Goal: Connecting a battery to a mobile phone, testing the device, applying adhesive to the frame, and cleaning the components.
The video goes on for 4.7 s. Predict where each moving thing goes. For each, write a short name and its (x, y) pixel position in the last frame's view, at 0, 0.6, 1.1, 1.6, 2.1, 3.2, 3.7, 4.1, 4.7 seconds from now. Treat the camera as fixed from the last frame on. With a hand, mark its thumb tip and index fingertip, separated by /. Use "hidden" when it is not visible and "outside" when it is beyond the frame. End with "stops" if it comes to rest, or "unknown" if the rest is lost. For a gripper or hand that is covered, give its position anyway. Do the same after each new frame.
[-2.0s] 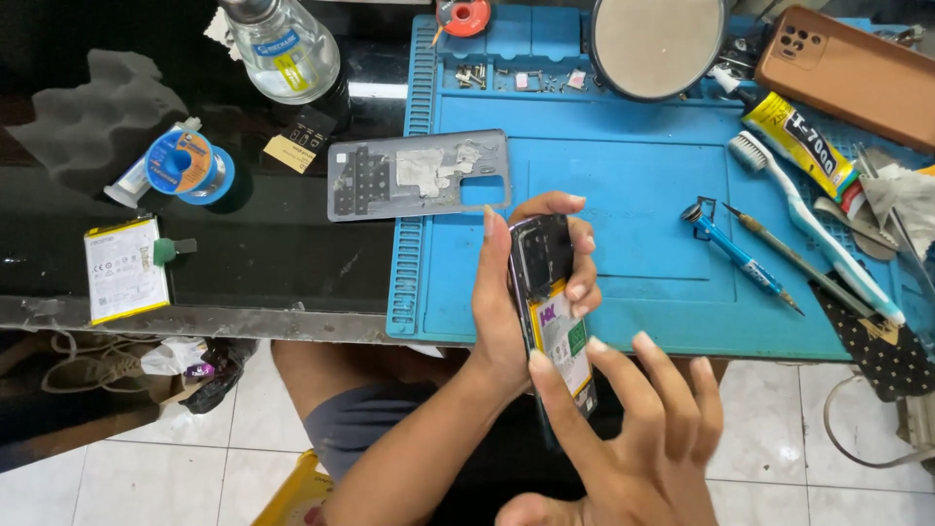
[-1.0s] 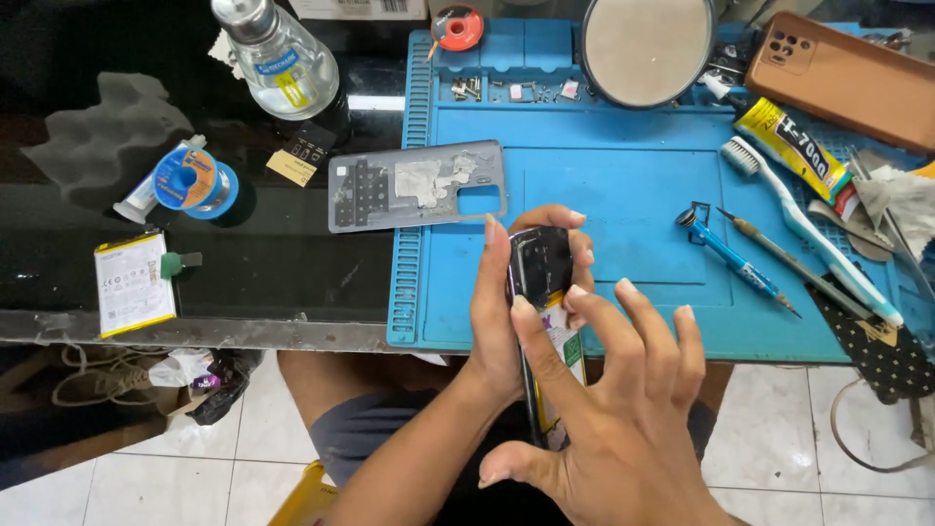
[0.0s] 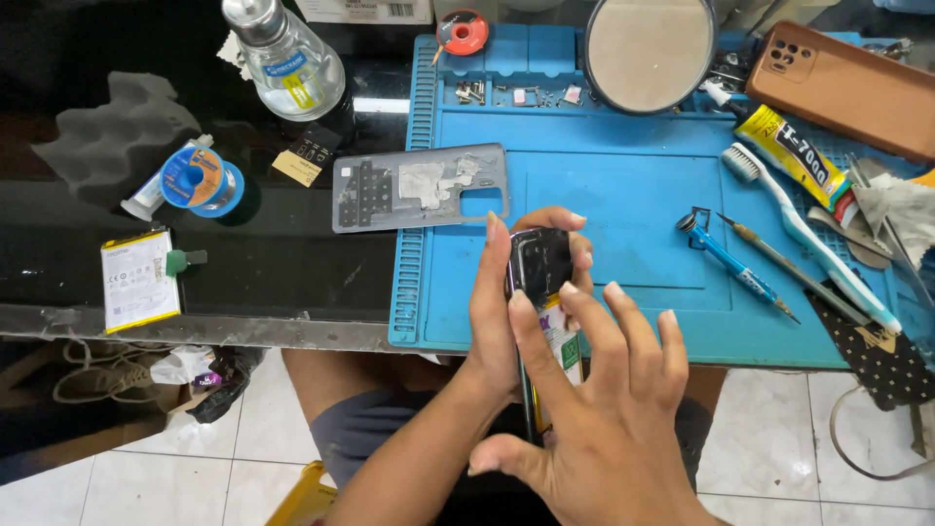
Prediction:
open smartphone with yellow-edged battery: (549, 330) (549, 334) (550, 332) (548, 330) (549, 328) (585, 318) (583, 326) (600, 343) (619, 391)
left hand: (491, 217)/(575, 229) (494, 222)/(575, 224) (491, 217)/(574, 218) (487, 213)/(568, 212) (490, 216)/(577, 213) (469, 234)/(630, 214) (465, 243)/(625, 226) (474, 245)/(591, 219) (603, 347)/(612, 306)
right hand: (477, 462)/(519, 308) (497, 519)/(533, 374) (553, 464)/(559, 417) outside/(556, 428) (535, 471)/(537, 348) (666, 410)/(668, 353) (666, 415)/(668, 358) (677, 433)/(683, 369) (676, 469)/(656, 409)

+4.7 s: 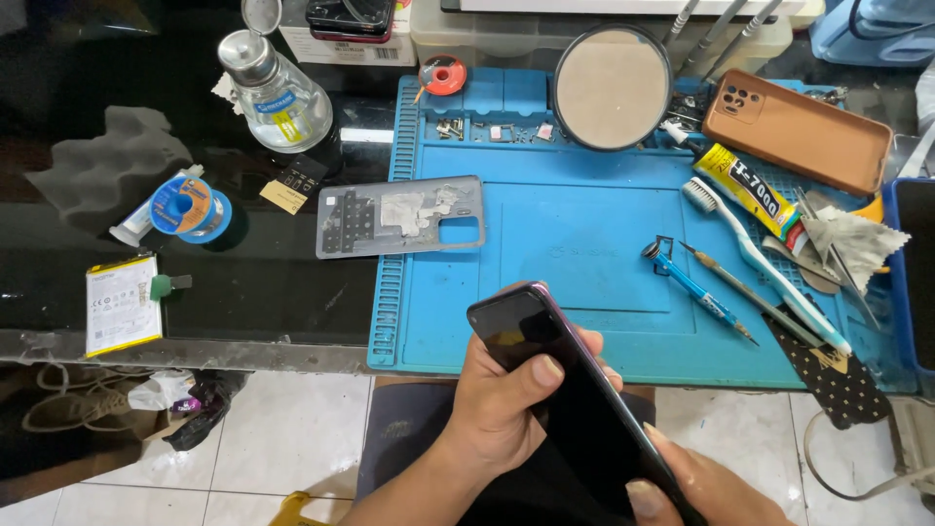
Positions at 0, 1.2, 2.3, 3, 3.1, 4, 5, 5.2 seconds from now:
open smartphone with yellow-edged battery: (581, 409) (559, 394) (590, 384) (582, 320) (584, 317) (575, 317) (575, 326) (575, 326)
grey phone back cover: (400, 216) (400, 216) (400, 216) (400, 216) (400, 216) (400, 216) (417, 225) (413, 213)
left hand: (559, 365)/(571, 327) (508, 376)/(508, 299) (549, 363)/(568, 298) (394, 311)/(408, 295) (411, 311)/(424, 293) (501, 356)/(505, 332) (415, 266)/(412, 185) (413, 259)/(402, 184)
right hand: (638, 487)/(621, 429) (638, 459)/(645, 438) (615, 420)/(622, 371) (606, 364)/(607, 347) (605, 361)/(608, 344) (624, 372)/(582, 343) outside outside

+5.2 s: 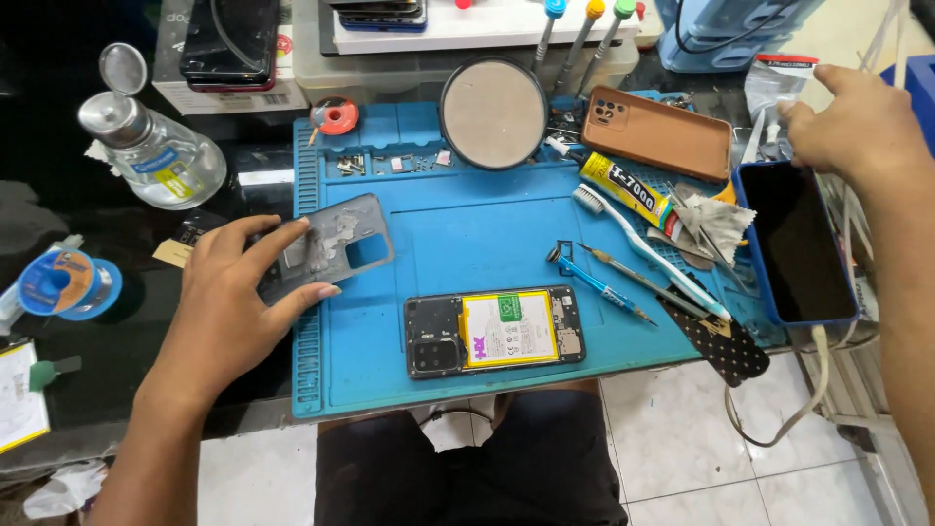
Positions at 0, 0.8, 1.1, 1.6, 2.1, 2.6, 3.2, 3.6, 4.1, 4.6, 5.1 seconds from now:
open smartphone with yellow-edged battery: (494, 330) (472, 307) (436, 246) (440, 246) (440, 246) (440, 246) (435, 239) (439, 243) (449, 244) (458, 247) (458, 247)
grey phone back cover: (321, 248) (291, 255) (378, 324) (458, 340) (477, 340) (456, 318) (453, 322) (453, 313) stops
left hand: (325, 294)/(304, 222) (319, 305)/(261, 241) (396, 386)/(355, 304) (483, 382)/(452, 303) (469, 373)/(468, 373) (338, 379)/(331, 347) (364, 282)/(356, 245) (405, 299)/(363, 223) (397, 288)/(385, 221) (404, 297)/(378, 220) (366, 257)/(340, 203)
right hand: (789, 106)/(825, 71) (497, 351)/(472, 278) (471, 283)/(438, 231) (588, 260)/(586, 191) (515, 372)/(531, 307) (500, 309)/(456, 274) (489, 319)/(443, 284) (444, 277)/(423, 266) (485, 263)/(485, 257) (746, 223)/(761, 224) (767, 97)/(825, 81)

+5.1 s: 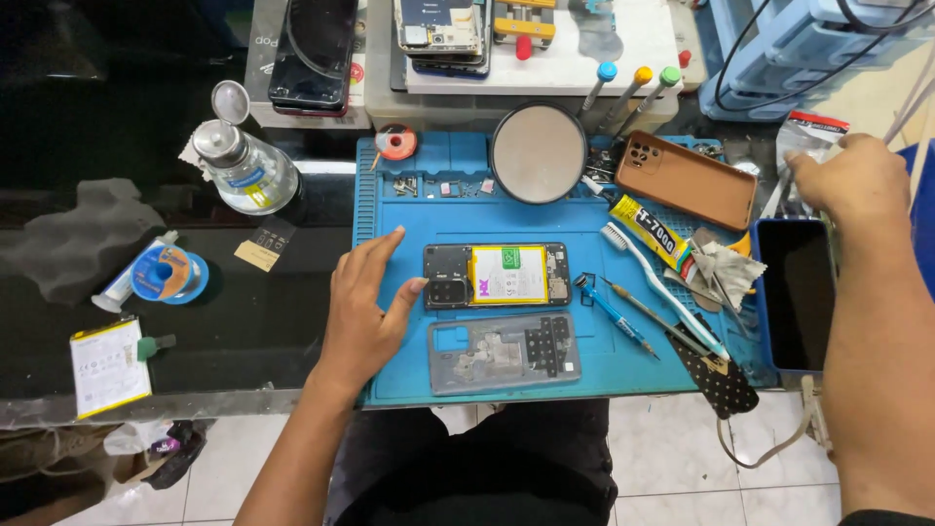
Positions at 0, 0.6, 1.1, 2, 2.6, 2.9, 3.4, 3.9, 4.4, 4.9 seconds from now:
open smartphone with yellow-edged battery: (497, 276) (497, 276) (497, 276) (497, 276) (497, 276) (497, 276) (497, 276) (497, 276) (497, 276) (508, 296)
grey phone back cover: (504, 352) (504, 352) (504, 352) (504, 352) (504, 352) (504, 352) (504, 352) (504, 352) (550, 354) (680, 318)
crumpled white glue tube: (804, 143) (804, 134) (825, 138) (564, 351) (553, 362) (553, 356) (552, 375) (601, 367) (620, 346) (772, 338)
small white glue cap: (789, 188) (789, 187) (841, 195) hidden hidden hidden hidden hidden hidden hidden
left hand: (419, 280)/(400, 231) (418, 276)/(401, 230) (421, 278)/(405, 233) (512, 376)/(520, 320) (507, 393)/(500, 353) (528, 397)/(515, 357) (510, 388)/(500, 372) (446, 385)/(450, 402) (454, 365)/(478, 381) (507, 315)/(502, 319)
right hand: (791, 154)/(849, 145) (785, 151)/(836, 150) (836, 150)/(819, 166) (607, 438)/(577, 319) (567, 376)/(564, 308) (568, 385)/(584, 304) (555, 390)/(543, 362) (604, 374)/(594, 329) (639, 348)/(621, 341) (803, 338)/(779, 314)

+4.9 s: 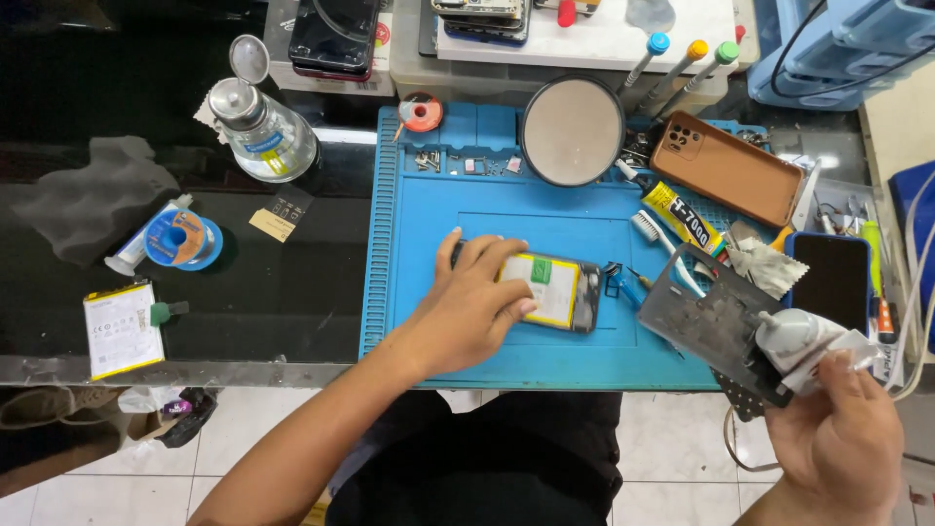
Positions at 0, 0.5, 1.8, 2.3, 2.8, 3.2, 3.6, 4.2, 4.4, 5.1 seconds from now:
open smartphone with yellow-edged battery: (532, 286) (525, 306) (480, 253) stops
grey phone back cover: (716, 321) (668, 300) (612, 279) (479, 262) (527, 254) (510, 245) (504, 234) (526, 228) (530, 219) (533, 195)
crumpled white glue tube: (808, 346) (763, 320) (685, 292) (620, 290) (644, 276) (635, 270) (662, 255) (628, 269) (625, 275) (592, 288)
left hand: (529, 306)/(523, 308) (509, 311)/(523, 306) (513, 207)/(530, 190) (360, 232)/(437, 164) (462, 156)/(575, 168) (471, 166)/(570, 178) (473, 175)/(567, 173) (500, 208)/(591, 204) (509, 207)/(600, 198) (504, 204)/(596, 193)
right hand: (842, 350)/(817, 322) (785, 325)/(764, 297) (704, 295)/(695, 276) (632, 294)/(619, 270) (653, 276)/(636, 280) (639, 267)/(624, 274) (659, 272)/(665, 235) (626, 274)/(625, 260) (621, 282)/(631, 261) (582, 297)/(600, 282)

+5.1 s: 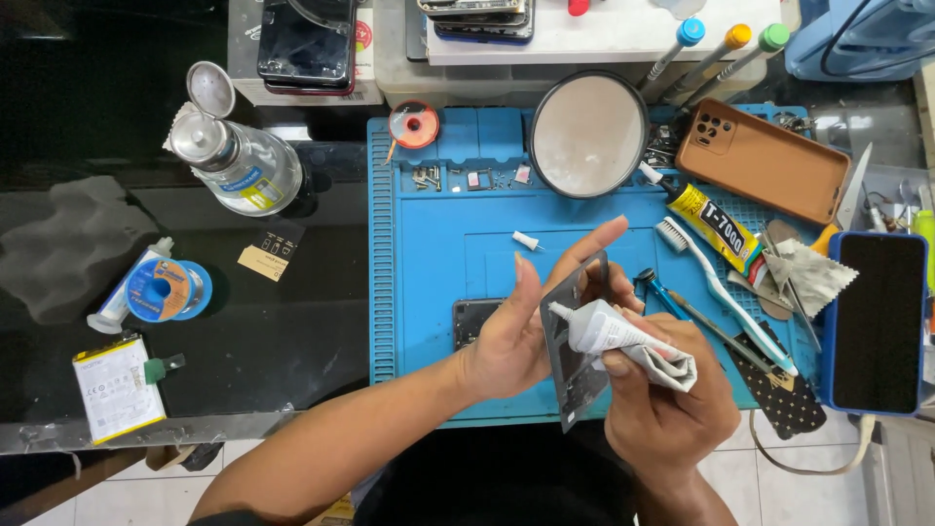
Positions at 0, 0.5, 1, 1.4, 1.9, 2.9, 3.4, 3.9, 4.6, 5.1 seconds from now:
grey phone back cover: (576, 342) (579, 348) (583, 353) (599, 377) (603, 364) (599, 367) stops
crumpled white glue tube: (625, 339) (625, 339) (629, 343) (649, 337) (648, 344) (652, 325) (652, 346) (661, 356) stops
left hand: (521, 257)/(624, 225) (528, 255)/(630, 230) (528, 261)/(636, 237) (622, 386)/(629, 232) (621, 358)/(618, 226) (610, 358)/(618, 233) (622, 352)/(624, 234) (612, 364)/(622, 236) stops
right hand: (614, 352)/(633, 330) (613, 353)/(634, 333) (617, 355)/(641, 339) (643, 349)/(659, 325) (642, 359)/(661, 332) (649, 344)/(667, 288) (628, 353)/(630, 300) (635, 360)/(628, 314) (635, 358)/(633, 316) (626, 365)/(624, 323)

